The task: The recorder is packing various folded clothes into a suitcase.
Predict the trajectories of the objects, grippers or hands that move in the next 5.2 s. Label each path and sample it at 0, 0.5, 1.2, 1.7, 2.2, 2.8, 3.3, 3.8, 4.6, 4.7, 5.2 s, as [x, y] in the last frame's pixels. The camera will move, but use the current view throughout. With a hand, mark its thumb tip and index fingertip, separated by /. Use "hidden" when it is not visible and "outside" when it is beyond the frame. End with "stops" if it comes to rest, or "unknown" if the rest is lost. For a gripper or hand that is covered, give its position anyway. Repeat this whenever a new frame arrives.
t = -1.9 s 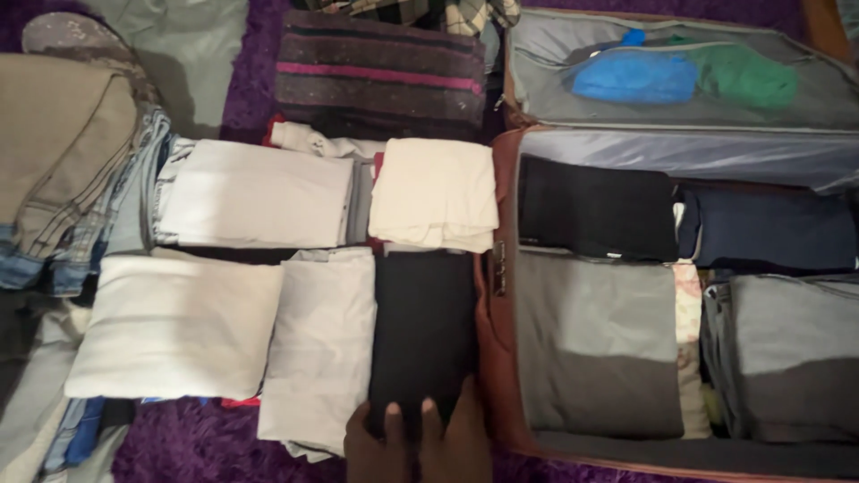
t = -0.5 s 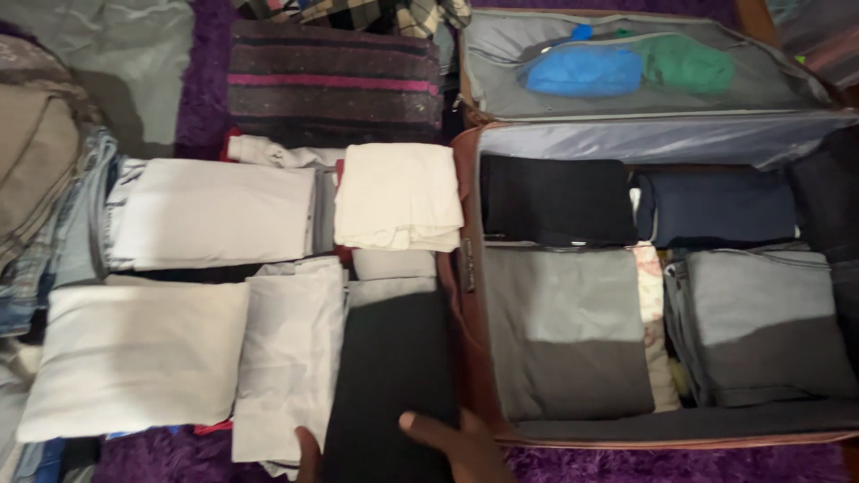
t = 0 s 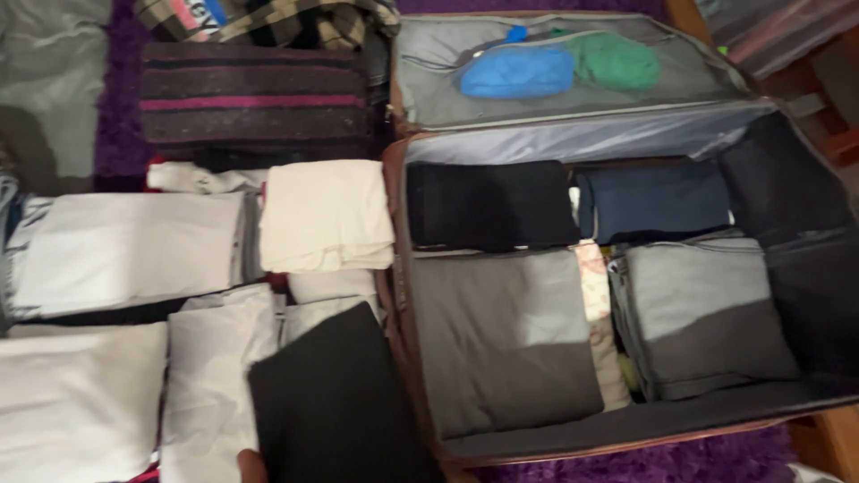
folded black garment: [398, 376] [459, 341] [494, 301] [488, 295] [484, 305] [480, 298] [475, 306] [455, 317] stops
folded plain white garment: [215, 389] [215, 389] [215, 389] [215, 389] [215, 389] [215, 389] [215, 389] [215, 389] [262, 379] stops

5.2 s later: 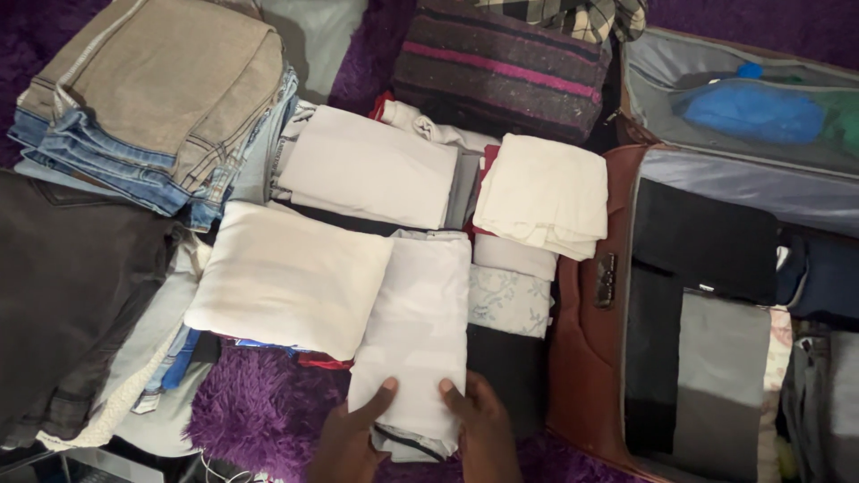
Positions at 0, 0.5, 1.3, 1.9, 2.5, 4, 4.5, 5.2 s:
folded plain white garment: [416, 342] [412, 337] [406, 329] [411, 328] [412, 321] [687, 368] [737, 353] [677, 365]
left hand: [397, 398]/[393, 373] [373, 378]/[391, 372] [413, 414]/[402, 355] [379, 380]/[380, 344] unknown
right hand: [445, 381]/[443, 373] [441, 378]/[428, 365] [451, 388]/[436, 388] [456, 387]/[454, 383] [465, 373]/[431, 364] unknown

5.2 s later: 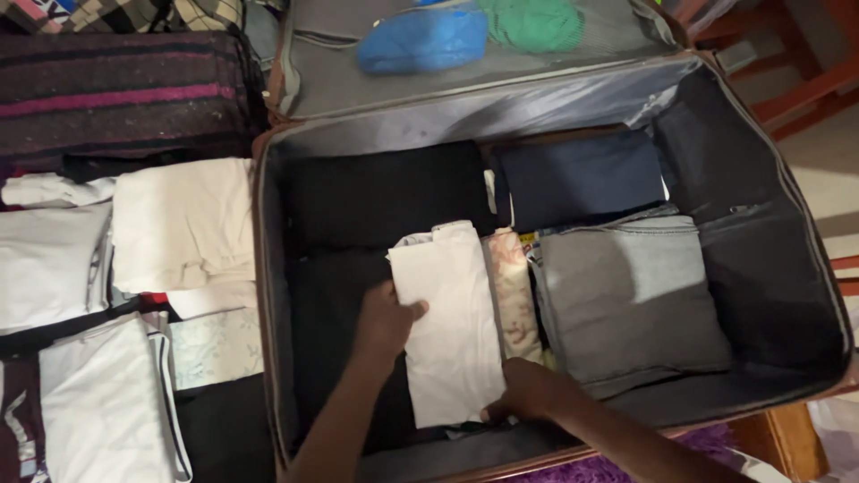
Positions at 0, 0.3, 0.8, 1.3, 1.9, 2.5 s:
left hand: [430, 307]/[422, 290] [417, 304]/[403, 272] [427, 284]/[428, 258] [435, 295]/[412, 249] [400, 334]/[388, 286] [420, 387]/[392, 315]
right hand: [487, 420]/[512, 390] [483, 396]/[529, 386] [485, 283]/[477, 287] [473, 250]/[455, 242] [424, 299]/[418, 304] [477, 285]/[464, 273]

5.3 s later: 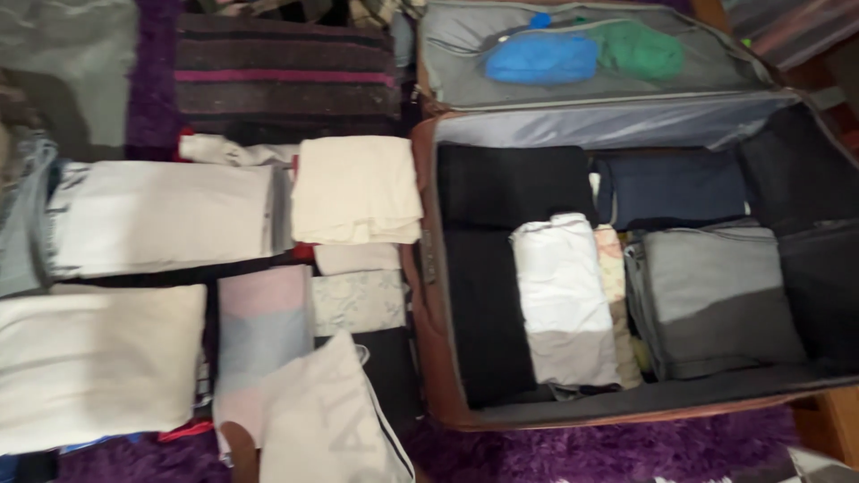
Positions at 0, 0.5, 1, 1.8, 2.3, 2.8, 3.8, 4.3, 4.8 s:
folded white garment with lettering and dark trim: hidden hidden [505, 320] [574, 284] [587, 287] [594, 277] [596, 278] [587, 274] [581, 290]

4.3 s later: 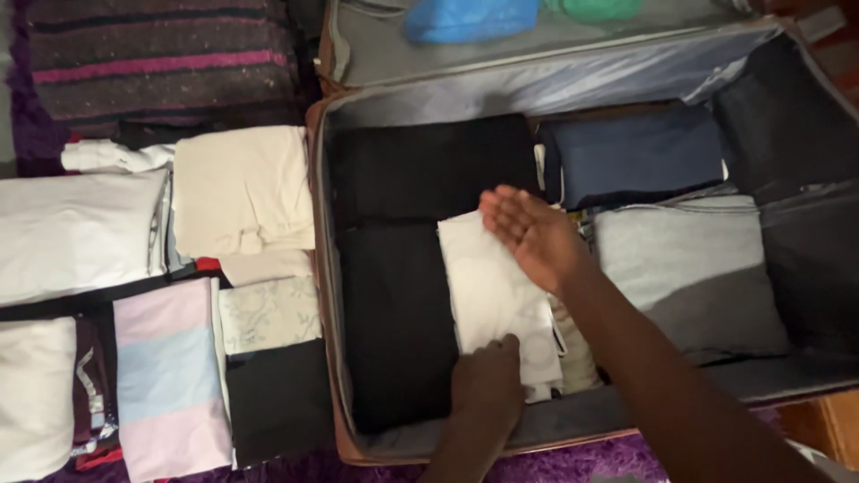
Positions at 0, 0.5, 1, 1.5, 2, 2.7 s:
folded white garment with lettering and dark trim: [497, 298] [488, 318] stops
folded pink and blue striped garment: [169, 376] [169, 376] [169, 376] [197, 381] [196, 382] [173, 387]
left hand: [528, 392]/[509, 359] [528, 395]/[518, 388] outside/[149, 475] outside/[91, 480] [96, 478]/[104, 481] outside
right hand: [523, 202]/[501, 200] [553, 297]/[534, 295] [208, 474]/[213, 476] [181, 473]/[213, 427] [141, 464]/[172, 447] [106, 481]/[126, 474]

